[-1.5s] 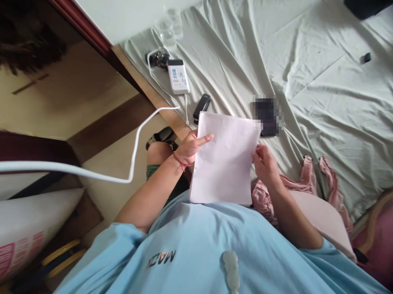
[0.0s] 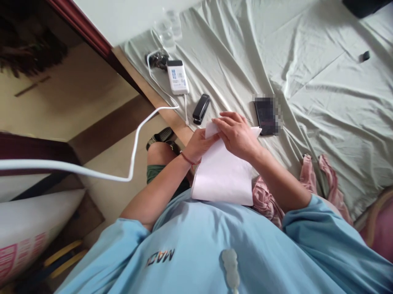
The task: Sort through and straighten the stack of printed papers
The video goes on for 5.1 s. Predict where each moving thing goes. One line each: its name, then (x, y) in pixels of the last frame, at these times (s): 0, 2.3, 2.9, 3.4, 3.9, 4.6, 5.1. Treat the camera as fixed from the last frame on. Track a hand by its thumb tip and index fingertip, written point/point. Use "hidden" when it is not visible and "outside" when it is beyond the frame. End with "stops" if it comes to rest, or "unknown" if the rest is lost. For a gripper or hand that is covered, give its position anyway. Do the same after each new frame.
stack of white papers: (224, 165) (229, 148) (229, 161) (224, 163) (221, 157) (225, 156) (226, 156)
right hand: (219, 128)/(209, 120) (246, 155)/(243, 162) (249, 159)/(246, 163) unknown

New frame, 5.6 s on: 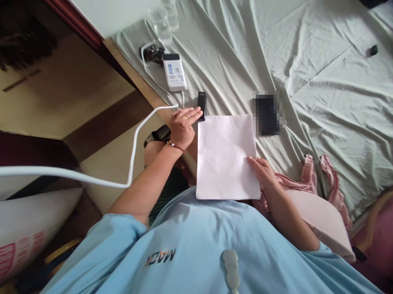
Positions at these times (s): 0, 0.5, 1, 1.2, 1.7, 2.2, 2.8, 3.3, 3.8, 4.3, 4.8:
stack of white papers: (227, 157) (229, 157) (235, 162) (227, 157) (226, 156) stops
left hand: (191, 120)/(203, 113) (195, 123)/(202, 109) (209, 152)/(204, 165) (202, 151)/(196, 162) stops
right hand: (246, 157)/(241, 161) (249, 158)/(245, 162) (255, 163)/(250, 168) (270, 143)/(270, 142) (257, 119)/(277, 106) (257, 126)/(274, 117) (273, 123)/(275, 117) (271, 129)/(270, 123) unknown

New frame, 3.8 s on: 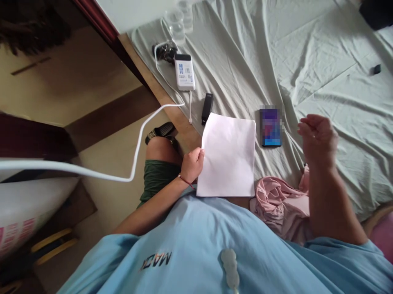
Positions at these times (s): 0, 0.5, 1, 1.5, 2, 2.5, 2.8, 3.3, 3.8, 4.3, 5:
stack of white papers: (227, 156) (227, 154) (227, 155) (228, 155) (227, 155) (227, 155) (227, 155) (224, 154) (222, 154) (230, 146) (230, 147)
left hand: (203, 150)/(198, 159) (203, 150)/(199, 159) (203, 150)/(199, 158) (204, 150)/(199, 158) (204, 150)/(199, 158) (204, 150)/(199, 159) (203, 150)/(198, 159) (199, 156)/(194, 166) (197, 150)/(194, 159) (201, 151)/(197, 161) (205, 148)/(201, 153)

